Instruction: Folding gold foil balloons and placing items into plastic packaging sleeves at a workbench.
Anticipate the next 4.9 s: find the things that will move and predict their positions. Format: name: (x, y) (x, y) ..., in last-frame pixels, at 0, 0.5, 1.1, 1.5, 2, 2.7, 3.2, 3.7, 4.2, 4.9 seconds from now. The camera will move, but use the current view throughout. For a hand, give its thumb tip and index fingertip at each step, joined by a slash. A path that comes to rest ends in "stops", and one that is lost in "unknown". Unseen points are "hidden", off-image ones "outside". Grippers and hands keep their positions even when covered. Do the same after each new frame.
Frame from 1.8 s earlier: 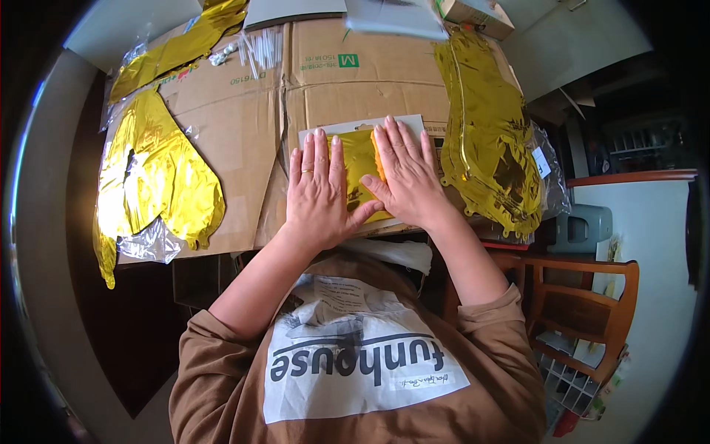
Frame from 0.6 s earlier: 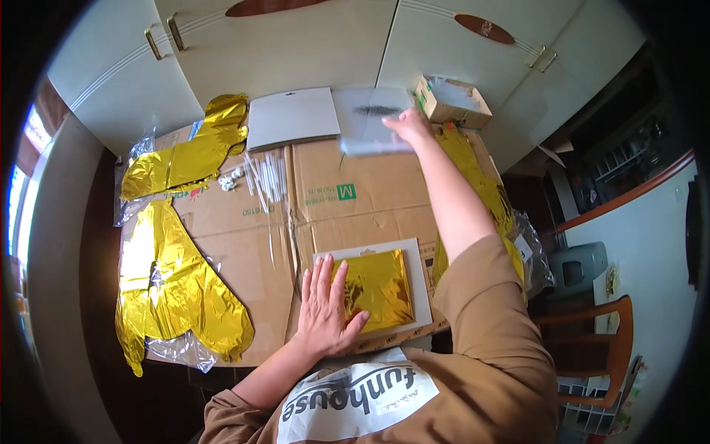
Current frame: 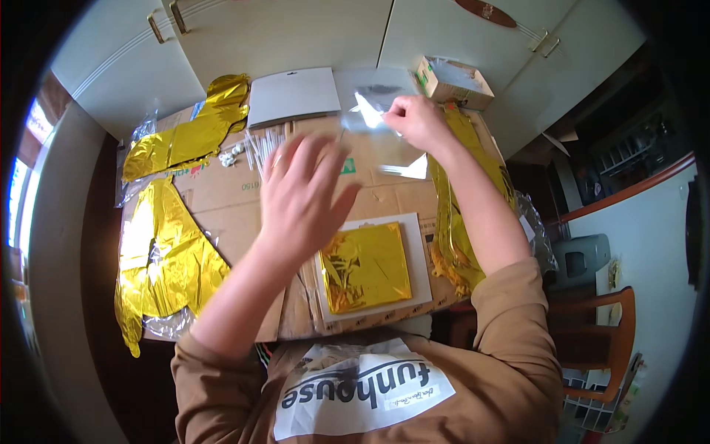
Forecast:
folded gold foil balloon with white backing card: (366, 268) (363, 272) (366, 300) (373, 303) (379, 307) (386, 299) (368, 307) (347, 332) (345, 332) (355, 330)
clear plastic sleeve with warning text: (386, 137) (362, 187) (349, 198) (349, 215) (356, 244) (350, 257) (327, 276) (316, 287) (326, 288) (331, 285)
left hand: (349, 187)/(346, 148) (326, 178)/(328, 170) (332, 212)/(329, 207) (332, 229)/(330, 228) (336, 265)/(336, 262) (325, 278)/(334, 270) (279, 280)/(257, 253) (299, 331)/(326, 314) (283, 309)/(314, 293) (284, 295)/(297, 283)
right hand: (384, 117)/(391, 119) (392, 216)/(403, 192) (437, 328)/(447, 317) (384, 331)/(376, 324) (405, 329)/(396, 317) (404, 327)/(397, 311) (387, 339)/(380, 319) (366, 360)/(361, 346) (369, 361)/(364, 345) (376, 357)/(370, 346)

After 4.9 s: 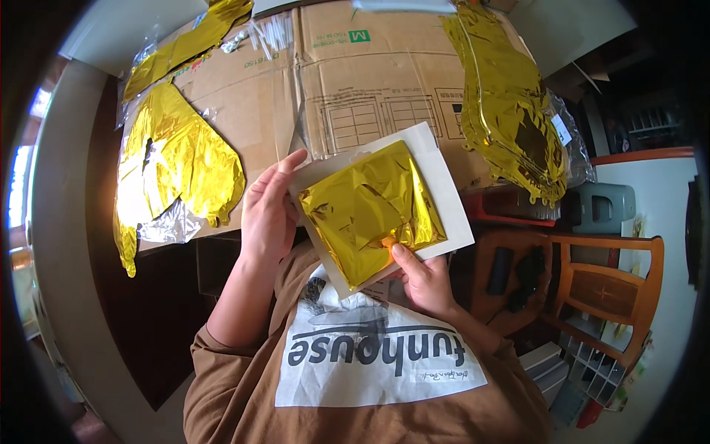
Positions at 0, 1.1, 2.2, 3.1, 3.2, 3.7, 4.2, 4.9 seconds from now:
folded gold foil balloon with white backing card: (372, 211) (359, 217) (360, 208) (371, 218) (372, 222) (371, 195) (377, 173) (380, 167)
clear plastic sleeve with warning text: (344, 150) (325, 160) (332, 161) (367, 199) (368, 207) (364, 185) (372, 172) (375, 168)
left hand: (285, 160)/(303, 150) (317, 204)/(327, 191) (260, 194)/(328, 173) (318, 268)/(321, 221) (328, 293)/(299, 220) (325, 271)/(283, 197) (326, 243)/(295, 193) (322, 241)/(298, 193)
right hand: (397, 246)/(390, 233) (385, 251)/(382, 232) (395, 240)/(383, 222) (447, 234)/(433, 221) (446, 239)/(436, 243) (438, 253)/(428, 229) (436, 230)/(433, 233) (434, 220)/(435, 222)

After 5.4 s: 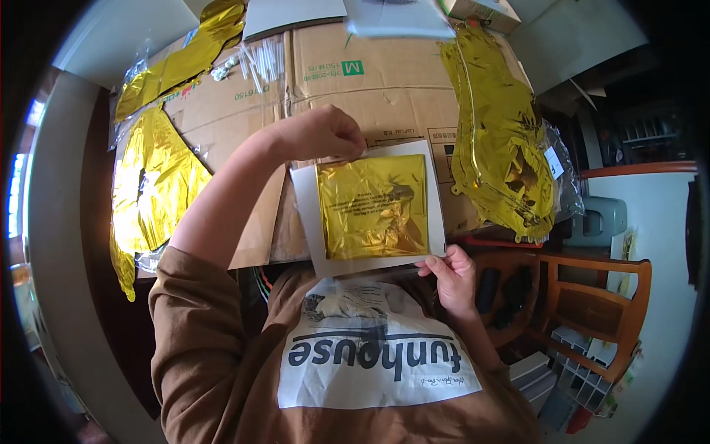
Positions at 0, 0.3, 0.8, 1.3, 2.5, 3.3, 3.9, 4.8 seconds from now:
folded gold foil balloon with white backing card: (374, 208) (363, 223) (363, 223) (365, 223) (365, 226) (369, 201) (374, 180) (370, 178)
clear plastic sleeve with warning text: (368, 209) (360, 224) (360, 224) (361, 224) (360, 226) (367, 201) (371, 180) (368, 178)
left hand: (355, 153)/(358, 152) (347, 171)/(355, 163) (343, 169)/(344, 167) (344, 168)/(342, 165) (331, 298)/(302, 240) (322, 260)/(297, 215) (333, 233)/(335, 227) (335, 237)/(337, 230)
right hand: (428, 257)/(429, 258) (423, 263)/(421, 261) (421, 263)/(420, 256) (421, 262)/(420, 258) (421, 263)/(420, 259) (423, 245)/(424, 244) (404, 254)/(412, 245) (360, 260)/(359, 231)

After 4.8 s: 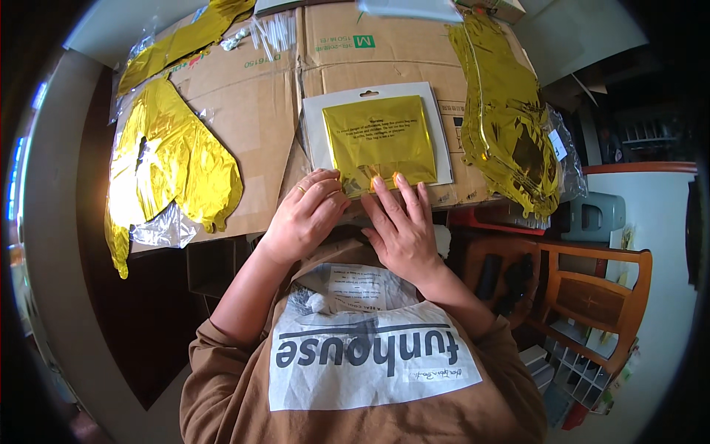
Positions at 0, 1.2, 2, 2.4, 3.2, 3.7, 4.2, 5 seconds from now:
folded gold foil balloon with white backing card: (379, 144) (378, 154) (378, 155) (380, 157) (363, 145) (381, 155) stops
clear plastic sleeve with warning text: (377, 144) (376, 154) (376, 155) (378, 155) (357, 143) (378, 152) (383, 149) (382, 149)
thin white plastic straw: hidden hidden hidden hidden (264, 41) (463, 149) (427, 214) (434, 156)
left hand: (342, 203)/(345, 194) (337, 212)/(340, 204) (335, 218)/(342, 204) (385, 212)/(400, 167) (392, 216)/(394, 171) (378, 212)/(384, 188) (388, 197)/(394, 188) (389, 204)/(394, 197)
right hand: (367, 230)/(366, 199) (437, 200)/(436, 188) (438, 199)/(430, 185) (443, 203)/(433, 189) (263, 23)/(263, 22) (462, 129)/(464, 128) (445, 226)/(450, 223) (444, 192)/(445, 176)

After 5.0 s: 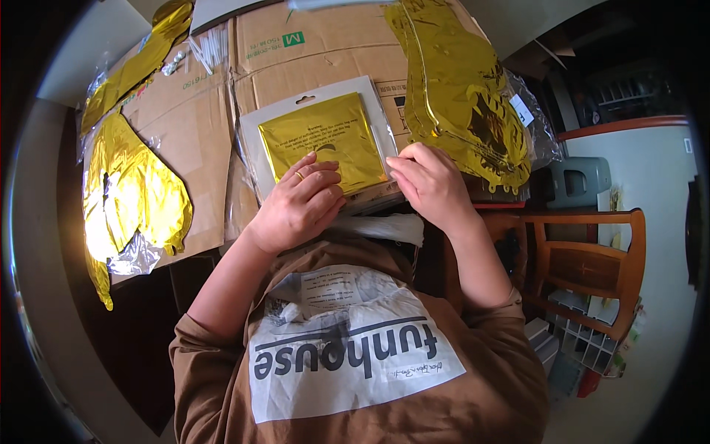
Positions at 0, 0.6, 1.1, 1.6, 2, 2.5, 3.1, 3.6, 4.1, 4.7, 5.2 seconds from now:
folded gold foil balloon with white backing card: (323, 147) (312, 137) (314, 143) (317, 144) (317, 143) (318, 144) (318, 152) (325, 153) (325, 154) (318, 152) (317, 154)
thin clear adhesive liner strip: hidden hidden hidden hidden (386, 198) (383, 213) (203, 291) hidden hidden hidden hidden
left hand: (337, 200)/(339, 192) (367, 188)/(384, 173) (369, 194)/(388, 182) (366, 196)/(387, 185) (365, 195)/(386, 186) (366, 202)/(389, 190) (187, 295)/(185, 293) (176, 292)/(172, 297) (177, 297)/(170, 301) (235, 282)/(221, 268) (269, 230)/(272, 218)
right hand: (397, 178)/(393, 161) (406, 193)/(405, 179) (407, 192)/(408, 182) (407, 201)/(413, 199) (407, 201)/(414, 193) (398, 226)/(405, 224) (390, 221)/(393, 189) (396, 212)/(401, 187) (404, 218)/(388, 174) (396, 204)/(384, 177) (392, 203)/(383, 182)

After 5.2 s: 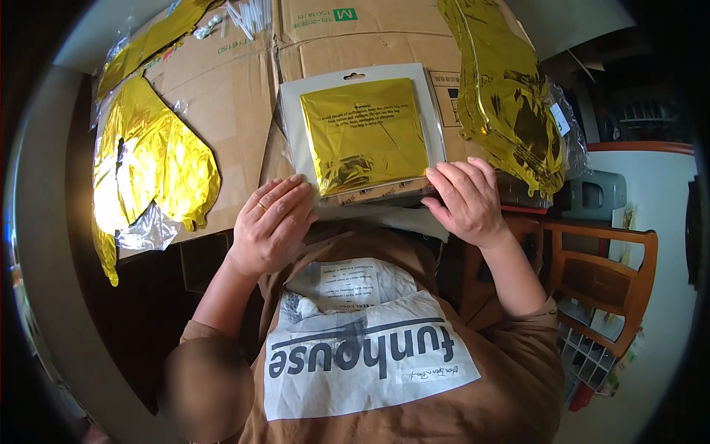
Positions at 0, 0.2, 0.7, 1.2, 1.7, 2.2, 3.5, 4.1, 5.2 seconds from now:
left hand: (303, 212)/(310, 199) (304, 210)/(304, 204) (304, 197)/(300, 199) (303, 193)/(277, 152) (353, 219)/(374, 172) (353, 229)/(358, 170) (190, 294)/(195, 293) (189, 297)/(175, 293) (316, 213)/(313, 203)
right hand: (434, 195)/(431, 172) (433, 189)/(432, 173) (437, 176)/(441, 172) (431, 174)/(447, 166) (426, 161)/(434, 111) (400, 145)/(405, 105) (438, 229)/(425, 176) (454, 222)/(449, 183) (436, 199)/(441, 191)

